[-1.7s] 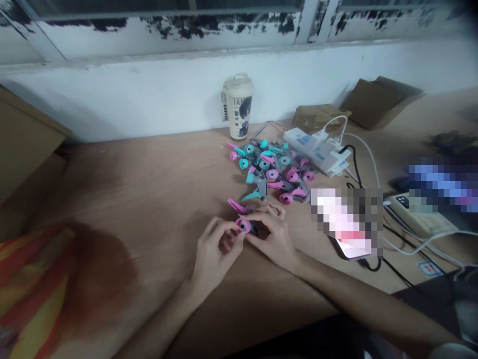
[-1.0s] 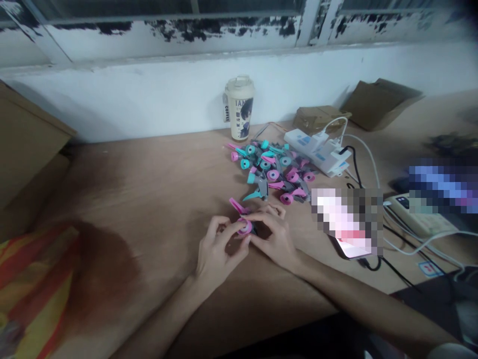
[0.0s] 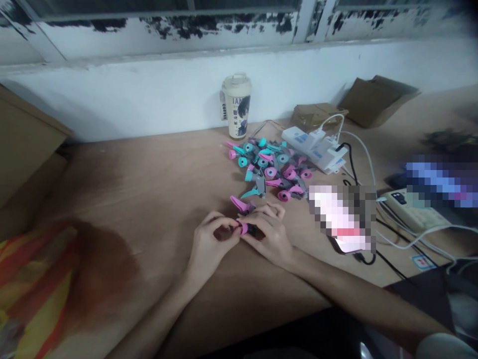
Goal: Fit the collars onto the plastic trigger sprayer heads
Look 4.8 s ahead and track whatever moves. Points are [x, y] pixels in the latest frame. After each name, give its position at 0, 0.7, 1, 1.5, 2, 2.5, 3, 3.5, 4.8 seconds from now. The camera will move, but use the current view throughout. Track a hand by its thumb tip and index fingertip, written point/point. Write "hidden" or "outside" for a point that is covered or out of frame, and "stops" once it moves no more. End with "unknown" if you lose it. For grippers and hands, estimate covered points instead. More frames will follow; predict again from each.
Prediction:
pink and grey trigger sprayer head: [249, 218] [250, 212] [248, 217] [250, 213] [217, 202] [184, 194] [193, 202] stops
teal and grey trigger sprayer head: [257, 185] [257, 185] [257, 185] [257, 185] [257, 185] [257, 186] [256, 185] [247, 228] [249, 247]
left hand: [237, 229]/[239, 230] [238, 225]/[241, 224] [238, 229]/[240, 228] [238, 225]/[239, 221] [216, 210]/[212, 201] [178, 200]/[177, 195] [185, 207]/[186, 204] [234, 226]/[234, 223] [239, 245]/[241, 242]
right hand: [241, 230]/[240, 225] [240, 225]/[242, 218] [241, 228]/[240, 225] [240, 224]/[242, 218] [237, 230]/[244, 211] [258, 183]/[264, 180] [250, 182]/[258, 177] [243, 229]/[241, 216] [235, 255]/[234, 237]

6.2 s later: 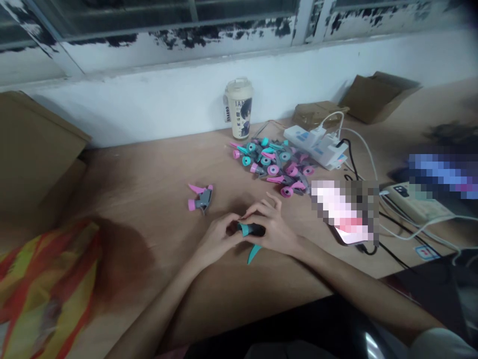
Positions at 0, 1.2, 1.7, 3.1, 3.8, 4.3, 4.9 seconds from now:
teal and grey trigger sprayer head: [253, 235] [257, 221] [251, 221] [255, 226] [254, 228] [251, 227] [244, 201]
left hand: [245, 233]/[246, 228] [227, 216]/[229, 218] [236, 216]/[237, 221] [242, 222]/[243, 223] [243, 225]/[243, 223] [242, 221]/[244, 223] [212, 210]/[217, 207]
right hand: [242, 237]/[240, 226] [246, 221]/[248, 213] [243, 226]/[245, 211] [244, 226]/[244, 216] [243, 227]/[244, 218] [244, 225]/[242, 218] [231, 209]/[232, 197]

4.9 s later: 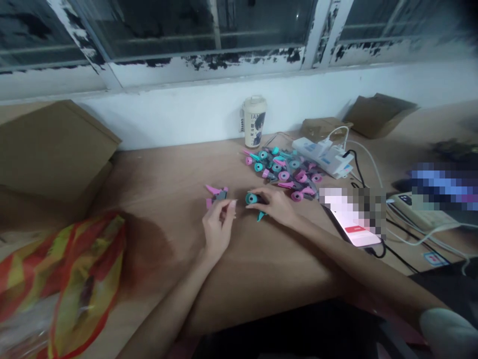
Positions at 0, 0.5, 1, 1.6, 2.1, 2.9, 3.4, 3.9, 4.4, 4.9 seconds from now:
pink and grey trigger sprayer head: [218, 196] [218, 196] [210, 194] [199, 191] [199, 195] stops
teal and grey trigger sprayer head: [257, 202] [226, 197] [211, 196] [207, 189] stops
pink and grey trigger sprayer head: [287, 178] [287, 178] [287, 178] [287, 178] [286, 176] [258, 198] [256, 207] [257, 210] stops
left hand: [232, 206]/[235, 204] [179, 192]/[193, 190] unknown
right hand: [248, 207]/[248, 197] [217, 201]/[218, 190] [201, 191]/[204, 186] [243, 183]/[241, 181] [282, 179]/[277, 172] [255, 208]/[250, 198] [253, 215]/[250, 208] [254, 218]/[248, 210] stops

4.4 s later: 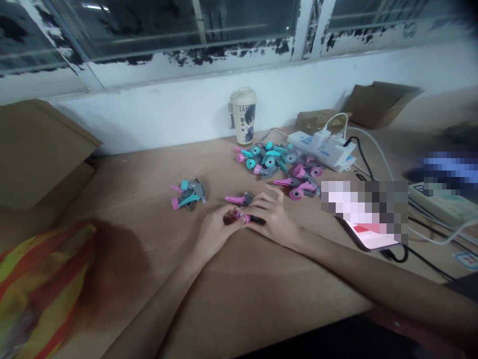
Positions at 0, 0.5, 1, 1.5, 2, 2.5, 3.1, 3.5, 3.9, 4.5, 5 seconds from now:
right hand: [244, 222]/[240, 214] [243, 223]/[236, 213] [243, 228]/[239, 217] [244, 229]/[239, 220] [246, 221]/[242, 216] [244, 224]/[242, 219] [243, 224]/[240, 217] [244, 221]/[242, 217] [246, 222]/[244, 218] [246, 222]/[244, 220] [247, 223]/[245, 222]

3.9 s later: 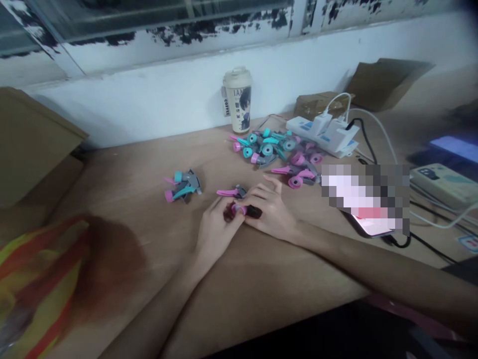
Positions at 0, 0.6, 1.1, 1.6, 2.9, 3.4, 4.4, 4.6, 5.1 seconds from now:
right hand: [243, 213]/[240, 209] [242, 213]/[240, 211] [243, 214]/[241, 213] [244, 206]/[246, 201] [241, 207]/[243, 198] [241, 210]/[242, 202] [240, 212]/[241, 206] [240, 211]/[243, 199] [240, 214]/[242, 198]

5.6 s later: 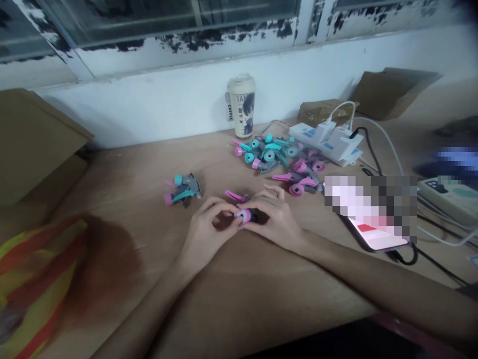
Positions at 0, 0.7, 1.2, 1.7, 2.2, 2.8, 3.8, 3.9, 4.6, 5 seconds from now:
pink and grey trigger sprayer head: [177, 194] [177, 194] [177, 194] [177, 194] [170, 195] hidden [146, 192] stops
pink and grey trigger sprayer head: [249, 209] [249, 210] [249, 206] [247, 205] [193, 191] [187, 190] [193, 180] stops
pink and grey trigger sprayer head: [304, 164] [304, 164] [304, 164] [304, 164] [304, 164] [304, 164] [302, 179] [304, 178] [280, 201] [256, 216]
left hand: [238, 218]/[239, 216] [239, 220]/[237, 222] [236, 216]/[242, 220] [227, 211]/[231, 206] [170, 193]/[172, 191] unknown
right hand: [240, 222]/[241, 212] [240, 222]/[240, 215] [240, 220]/[243, 210] [240, 216]/[241, 204] [180, 200]/[184, 181] [180, 203]/[177, 185] [332, 303]/[310, 277] [340, 295]/[318, 272] [284, 201]/[281, 185] [249, 219]/[247, 209]

